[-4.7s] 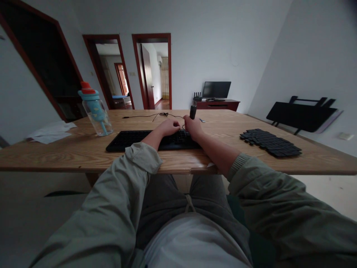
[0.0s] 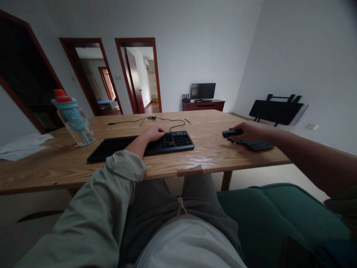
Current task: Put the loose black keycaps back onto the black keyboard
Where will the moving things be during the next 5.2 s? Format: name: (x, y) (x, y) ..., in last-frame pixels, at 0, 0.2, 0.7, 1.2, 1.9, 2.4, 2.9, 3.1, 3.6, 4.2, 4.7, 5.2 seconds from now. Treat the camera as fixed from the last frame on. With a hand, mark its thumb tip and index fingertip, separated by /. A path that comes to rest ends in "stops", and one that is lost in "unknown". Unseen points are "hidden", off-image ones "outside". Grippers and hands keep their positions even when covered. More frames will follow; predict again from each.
black stick-shaped hand tool: (232, 136) (231, 135) (230, 130) (230, 124) (191, 113) (194, 114) stops
left hand: (164, 134)/(165, 136) (164, 134)/(165, 136) (164, 134)/(165, 136) (164, 134)/(165, 135) (174, 131)/(174, 128) (182, 131)/(179, 129) (181, 131)/(182, 129) (181, 131)/(182, 130) (180, 134)/(181, 134) (181, 135)/(183, 134) (186, 135)/(186, 134) (184, 134)/(185, 134)

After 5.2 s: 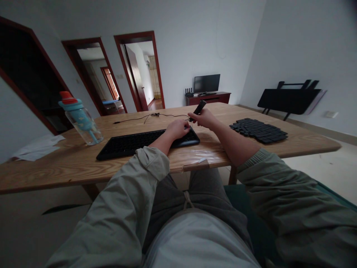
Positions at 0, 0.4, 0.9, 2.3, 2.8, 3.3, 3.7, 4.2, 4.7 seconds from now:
black stick-shaped hand tool: (198, 110) (200, 111) (199, 112) (199, 111) (196, 111) (193, 109) (192, 109) (183, 112) (200, 107)
left hand: (188, 129)/(189, 129) (189, 130)/(189, 129) (187, 130)/(187, 130) (187, 129)/(189, 129) (188, 129)/(188, 130) (180, 125)/(182, 126) (166, 120)/(167, 121) (171, 128)/(172, 131) (173, 129)/(173, 130)
right hand: (188, 114)/(193, 120) (191, 115)/(194, 119) (190, 116)/(193, 121) (190, 116)/(193, 120) (188, 119)/(192, 122) (186, 113)/(188, 117) (185, 115)/(188, 118) (178, 114)/(182, 121) (195, 103)/(198, 113)

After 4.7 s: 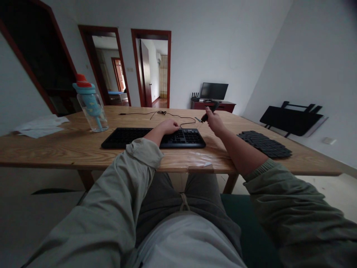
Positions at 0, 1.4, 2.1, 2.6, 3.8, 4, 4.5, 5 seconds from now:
black stick-shaped hand tool: (210, 112) (211, 118) (210, 118) (210, 117) (212, 118) (210, 119) (212, 119) (212, 124)
left hand: (179, 128)/(178, 130) (180, 129)/(180, 130) (194, 131)/(195, 130) (195, 131)/(197, 131) (195, 130)/(197, 131) stops
right hand: (206, 106)/(207, 117) (202, 124)/(202, 122) (203, 124)/(201, 121) (202, 124)/(201, 120) (204, 120)/(203, 121) (201, 122)/(200, 122) (203, 120)/(202, 122) (202, 128)/(200, 129)

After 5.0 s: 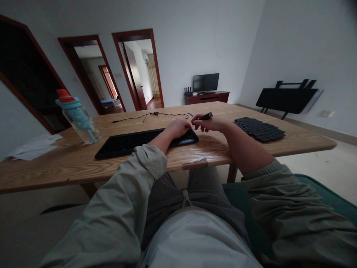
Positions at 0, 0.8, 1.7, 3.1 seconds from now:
black stick-shaped hand tool: (203, 118) (195, 109) (186, 107) (188, 123)
left hand: (188, 129)/(192, 129) (186, 128)/(181, 125) (172, 125)/(169, 131) (171, 127)/(168, 131)
right hand: (194, 123)/(192, 125) (185, 116)/(187, 119) (182, 113)/(181, 119) (188, 129)/(192, 131)

